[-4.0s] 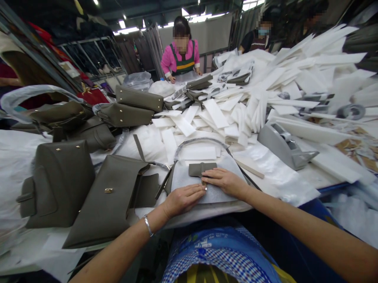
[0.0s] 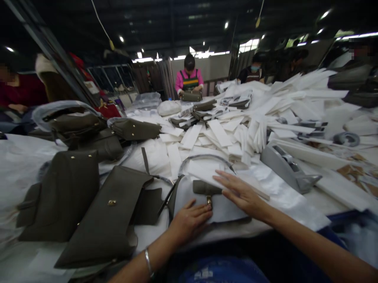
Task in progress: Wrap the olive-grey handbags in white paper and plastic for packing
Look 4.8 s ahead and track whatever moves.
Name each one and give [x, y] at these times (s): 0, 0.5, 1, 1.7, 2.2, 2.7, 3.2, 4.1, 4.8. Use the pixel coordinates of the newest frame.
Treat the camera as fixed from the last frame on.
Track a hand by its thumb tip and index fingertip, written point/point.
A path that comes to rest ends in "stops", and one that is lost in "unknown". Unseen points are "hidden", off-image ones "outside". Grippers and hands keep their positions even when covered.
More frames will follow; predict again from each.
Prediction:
flat white foam pad: [216, 177] [209, 203] [211, 204] [213, 203] [212, 202] [208, 201] [212, 205] [212, 204] [214, 200]
long white foam strip: hidden hidden hidden hidden hidden outside outside outside [290, 274]
left hand: [209, 226]/[214, 216] [206, 229]/[213, 218] [194, 180]/[190, 169] [211, 207]/[215, 195] [206, 213]/[216, 205] [199, 215]/[213, 208] [214, 220]/[224, 208] [215, 224]/[226, 211] [209, 219]/[219, 205]
right hand: [223, 196]/[213, 182] [221, 217]/[208, 207] [220, 221]/[208, 206] [220, 221]/[209, 206] [226, 214]/[219, 200] [222, 215]/[215, 205] [269, 208]/[262, 200] outside outside/[294, 268]

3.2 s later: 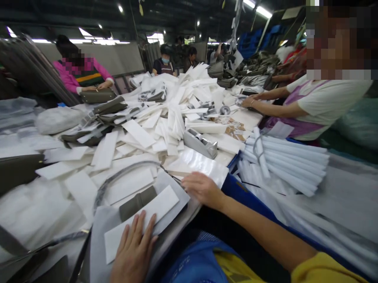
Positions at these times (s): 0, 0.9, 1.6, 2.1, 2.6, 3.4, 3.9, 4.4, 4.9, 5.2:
olive-grey handbag with white sheet over its flap: [139, 214] [139, 214] [142, 212] [140, 215] [141, 213] [140, 212] [137, 215] [132, 214] [125, 210] [114, 209]
flat white foam pad: [143, 222] [142, 222] [147, 212] [146, 213] [146, 214] [147, 214] [143, 215] [134, 215] [117, 211] [97, 218]
long white foam strip: [260, 153] [260, 153] [205, 243] [155, 246] hidden hidden hidden hidden [153, 200] [138, 195]
left hand: [152, 235]/[155, 217] [153, 239]/[157, 219] [147, 238]/[153, 214] [153, 247]/[152, 213] [142, 239]/[153, 216] [154, 228]/[162, 208] [151, 231]/[161, 210] [148, 227]/[151, 208] [134, 224]/[130, 205] [125, 222]/[107, 207]
right hand: [190, 188]/[185, 184] [282, 194]/[289, 188] [222, 233]/[214, 224] [170, 227]/[159, 230] [176, 216]/[159, 217] [190, 202]/[186, 188] [174, 198]/[172, 194] [175, 191]/[172, 192] [198, 177]/[193, 169] [201, 172]/[199, 173]

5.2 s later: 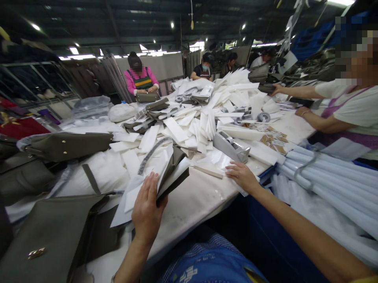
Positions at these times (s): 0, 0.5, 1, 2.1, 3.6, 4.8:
olive-grey handbag with white sheet over its flap: [157, 181] [155, 182] [155, 182] [166, 190] [167, 196] [168, 192]
flat white foam pad: [148, 182] [147, 182] [146, 183] [166, 191] [169, 199] [171, 194]
long white foam strip: [176, 175] [174, 176] [175, 177] [196, 200] [192, 201] hidden
clear plastic strip: [227, 167] [222, 186] [204, 205] [205, 223] [194, 188] [191, 188]
left hand: [162, 193]/[156, 175] [161, 193]/[154, 175] [161, 194]/[155, 177] [174, 208]/[178, 195] [179, 210]/[185, 196] [176, 206]/[186, 190]
right hand: [228, 175]/[226, 176] [220, 178]/[218, 179] [199, 189]/[204, 174] [194, 171]/[192, 171] [193, 185]/[187, 185] [197, 199]/[188, 190]

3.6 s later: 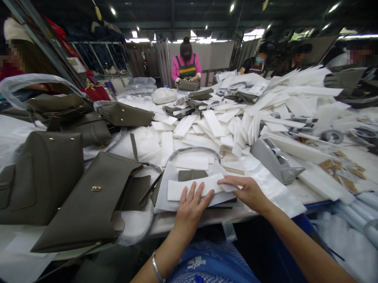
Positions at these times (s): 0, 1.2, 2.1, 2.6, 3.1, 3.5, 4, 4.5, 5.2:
clear plastic strip: [226, 189] [221, 187] [219, 186] [215, 178] [218, 181] [220, 185] [225, 221] [230, 213] [220, 188]
left hand: [203, 202]/[213, 192] [200, 197]/[214, 187] [221, 203]/[219, 188] [218, 200]/[222, 191] [218, 200]/[222, 191] [219, 202]/[223, 191] [217, 201]/[223, 192] [217, 202]/[224, 192] [217, 200]/[218, 195]
right hand: [226, 185]/[218, 182] [225, 200]/[219, 187] [226, 201]/[220, 192] [212, 174]/[207, 171] [212, 173]/[208, 173] [240, 227]/[232, 215] [241, 232]/[228, 230] [242, 216]/[232, 217] [217, 186]/[219, 187]

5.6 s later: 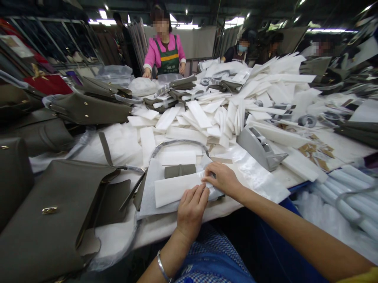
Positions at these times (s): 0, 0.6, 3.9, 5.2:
right hand: [202, 179]/[207, 178] [271, 141]/[273, 148] unknown

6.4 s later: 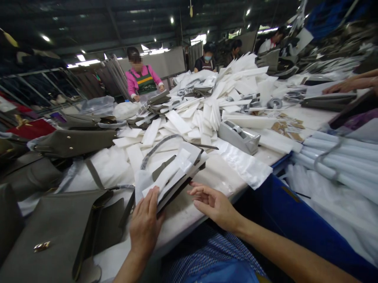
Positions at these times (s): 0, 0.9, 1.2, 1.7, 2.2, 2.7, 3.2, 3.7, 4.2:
olive-grey handbag with white sheet over its flap: [170, 175] [164, 167] [162, 166] [160, 165] [172, 179] [175, 194] [171, 194] stops
flat white foam pad: [168, 176] [160, 161] [158, 160] [156, 157] [177, 176] [192, 193] [192, 198] [189, 191] [188, 191]
long white foam strip: [177, 187] [161, 177] [163, 174] [160, 175] hidden hidden hidden hidden hidden
clear plastic strip: [185, 160] [172, 150] [171, 150] [170, 151] [195, 169] [204, 182] [206, 186] stops
clear plastic strip: hidden [217, 201] [214, 201] [191, 210] [187, 227] [173, 191] [165, 168] [151, 171] [140, 179]
left hand: [159, 207]/[158, 189] [152, 196]/[140, 181] [152, 196]/[139, 182] [151, 198]/[138, 185] [164, 210]/[170, 197] [183, 230]/[191, 216] [183, 232]/[191, 219] [178, 222]/[186, 209] [177, 220]/[186, 209]
right hand: [196, 202]/[193, 196] [214, 196]/[211, 194] [202, 191]/[204, 172] [167, 210]/[164, 190] [191, 194]/[185, 187] [200, 211]/[207, 219] [169, 169]/[174, 169] [152, 165]/[156, 163] [138, 179]/[142, 178]

